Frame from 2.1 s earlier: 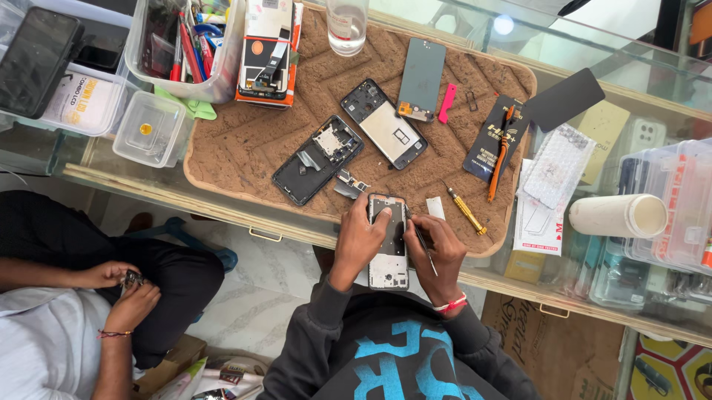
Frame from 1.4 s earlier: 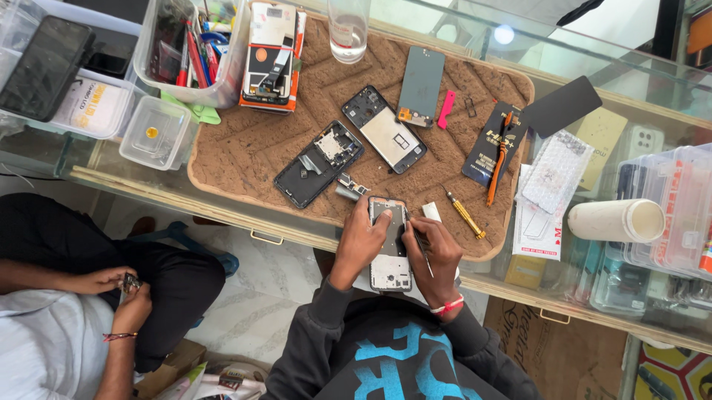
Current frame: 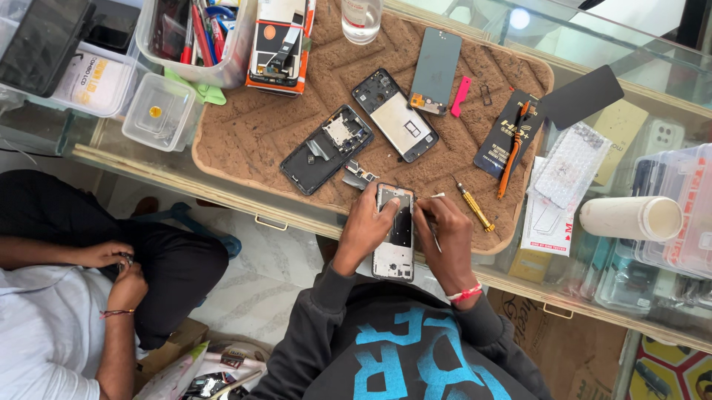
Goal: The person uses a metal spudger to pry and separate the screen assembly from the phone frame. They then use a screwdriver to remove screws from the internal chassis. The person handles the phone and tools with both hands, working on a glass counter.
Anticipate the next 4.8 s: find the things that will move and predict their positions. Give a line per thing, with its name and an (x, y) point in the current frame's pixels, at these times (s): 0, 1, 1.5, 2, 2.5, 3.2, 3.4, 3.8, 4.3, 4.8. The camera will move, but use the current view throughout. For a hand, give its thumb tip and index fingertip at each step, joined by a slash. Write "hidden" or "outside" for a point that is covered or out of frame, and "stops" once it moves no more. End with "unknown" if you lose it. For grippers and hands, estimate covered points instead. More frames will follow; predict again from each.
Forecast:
thin metal spudger tool: (432, 233) (440, 234) (441, 227) (441, 239) (436, 235) (442, 235) (437, 235) (435, 233) (450, 227) (455, 215)
white paper strip: (438, 196) (438, 196) (438, 196) (438, 196) (438, 196) (438, 196) (438, 196) (438, 196) (438, 196) (444, 226)
left hand: (395, 201)/(387, 194) (397, 196)/(381, 190) (400, 198)/(383, 182) stops
right hand: (415, 212)/(418, 208) (421, 209)/(426, 207) (423, 212)/(429, 197) (424, 216)/(430, 207) (419, 215)/(425, 202) (423, 211)/(429, 204) (421, 214)/(427, 205) (420, 214)/(424, 201) (430, 208)/(431, 199) (433, 204)/(434, 194)

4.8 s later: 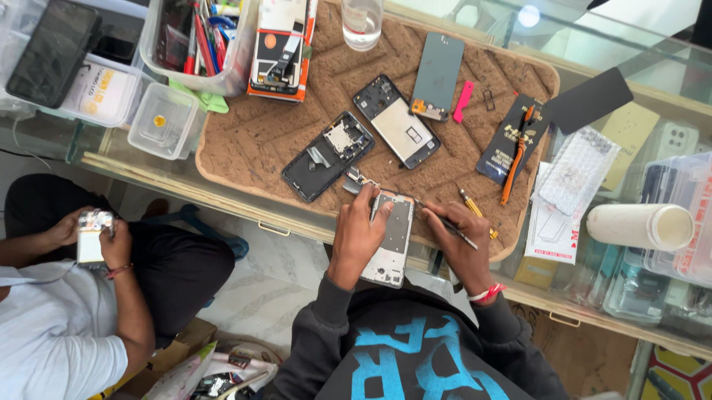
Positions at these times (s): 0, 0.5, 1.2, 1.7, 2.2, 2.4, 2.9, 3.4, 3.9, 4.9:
white paper strip: (443, 238) (443, 270) (440, 266) (440, 267) (441, 264) (442, 264) (443, 264) (441, 261) (442, 266) (437, 263)

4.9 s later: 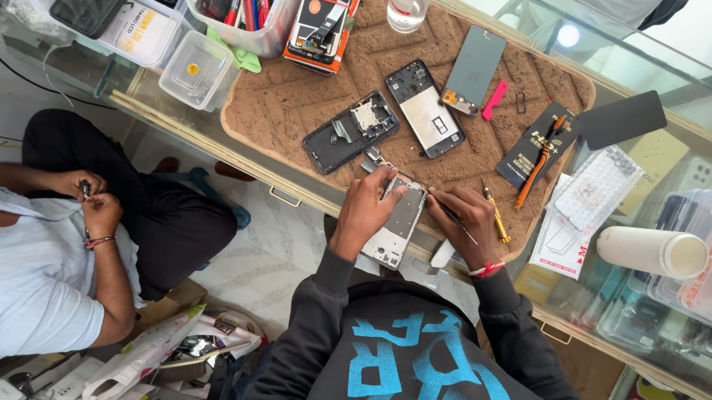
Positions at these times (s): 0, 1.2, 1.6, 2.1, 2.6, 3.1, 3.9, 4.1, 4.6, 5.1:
thin metal spudger tool: (454, 218) (455, 223) (480, 226) (433, 218) (420, 225) (415, 228) (431, 202) (427, 208) (430, 209) (441, 204)
white paper strip: (443, 254) (440, 255) (447, 250) (475, 214) (471, 215) (469, 213) (476, 216) (476, 212) (477, 218) (484, 223)
left hand: (406, 188)/(394, 172) (404, 189)/(393, 173) (402, 192)/(389, 180) (392, 193)/(383, 183) (395, 191)/(383, 178) (393, 188)/(381, 177) (390, 183)/(385, 174) (389, 182)/(378, 173) (392, 185)/(376, 178) (393, 187)/(375, 179)
right hand: (431, 202)/(434, 195) (429, 203)/(435, 202) (456, 194)/(461, 200) (415, 196)/(419, 190) (406, 200)/(412, 195) (403, 202)/(410, 192) (411, 180)/(413, 176) (408, 183)/(411, 179) (411, 183)/(414, 179) (417, 183)/(419, 181)

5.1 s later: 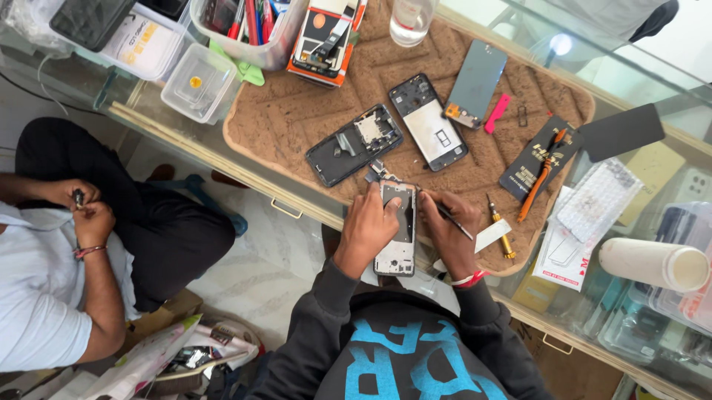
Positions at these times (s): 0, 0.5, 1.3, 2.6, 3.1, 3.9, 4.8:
thin metal spudger tool: (448, 216) (441, 222) (446, 218) (443, 218) (441, 217) (465, 224) (430, 197)
left hand: (399, 199)/(381, 191) (398, 200)/(380, 193) (399, 200)/(384, 192) (396, 196)/(382, 187) (399, 196)/(384, 189) (397, 198)/(380, 193) (393, 203)/(398, 189)
right hand: (424, 196)/(425, 193) (420, 199)/(423, 197) (418, 198)/(418, 191) (420, 194)/(423, 192) (416, 195)/(420, 186) (434, 206)/(433, 203) (420, 189)/(424, 167)

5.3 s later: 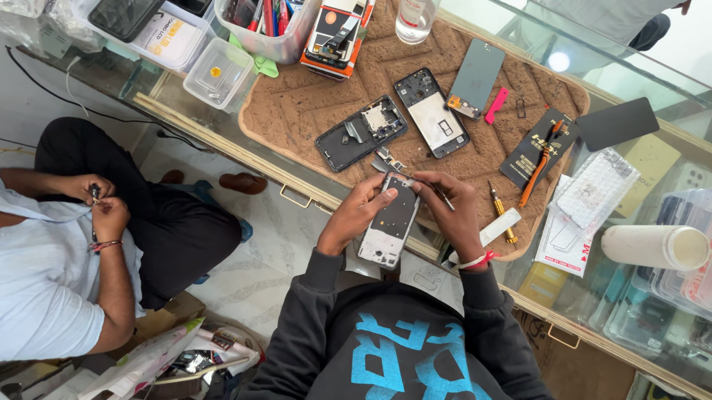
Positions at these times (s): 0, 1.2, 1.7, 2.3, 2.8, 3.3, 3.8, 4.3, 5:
silver and black phone frame: (389, 220) (370, 201) (369, 201) (370, 197) stops
thin metal spudger tool: (441, 194) (454, 199) (440, 225) (418, 238) (420, 234) (417, 231) (414, 229) (413, 229) (431, 219)
white paper strip: (498, 227) (503, 223) (496, 230) (487, 222) (484, 218) (479, 217) (475, 213) (475, 213) (483, 220)
left hand: (395, 191)/(405, 183) (378, 200)/(367, 176) (374, 200)/(370, 175) (377, 194)/(374, 170) stops
right hand: (418, 188)/(418, 177) (446, 193)/(447, 187) (424, 203)/(426, 196) (411, 211)/(415, 201) (409, 210)/(415, 199) (408, 205)/(413, 196) (408, 201)/(411, 193) (406, 198)/(412, 191) (417, 197)/(419, 193)

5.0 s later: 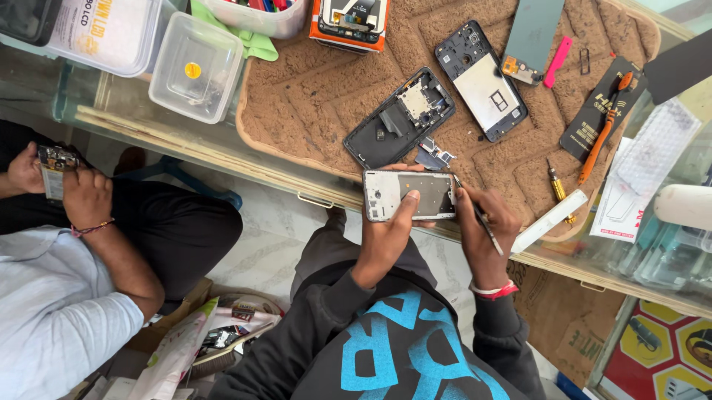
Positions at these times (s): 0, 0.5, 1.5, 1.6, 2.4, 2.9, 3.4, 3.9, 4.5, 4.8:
silver and black phone frame: (409, 196) (413, 195) (426, 205) stops
thin metal spudger tool: (482, 219) (497, 212) (515, 237) (509, 239) (507, 240) (505, 243) (517, 228) (520, 224) (521, 228) (520, 232)
white paper strip: (548, 221) (559, 224) (571, 216) (567, 218) (569, 216) (567, 217) (573, 216) (577, 218) (582, 230) (581, 230)
left hand: (415, 194)/(406, 166) (416, 194)/(408, 167) (417, 189)/(411, 186) (416, 188)/(408, 185) (415, 191)/(410, 187) (415, 189)/(410, 186) (419, 188)/(412, 187) (420, 187)/(412, 185) stops
right hand: (463, 193)/(464, 187) (471, 191)/(469, 185) (482, 216)/(485, 207) (483, 220)/(485, 209) (482, 219)/(485, 213) (479, 218)/(482, 212) (486, 214)/(483, 208) (489, 210)/(487, 206) (486, 210)/(487, 205) (491, 217)/(489, 210)

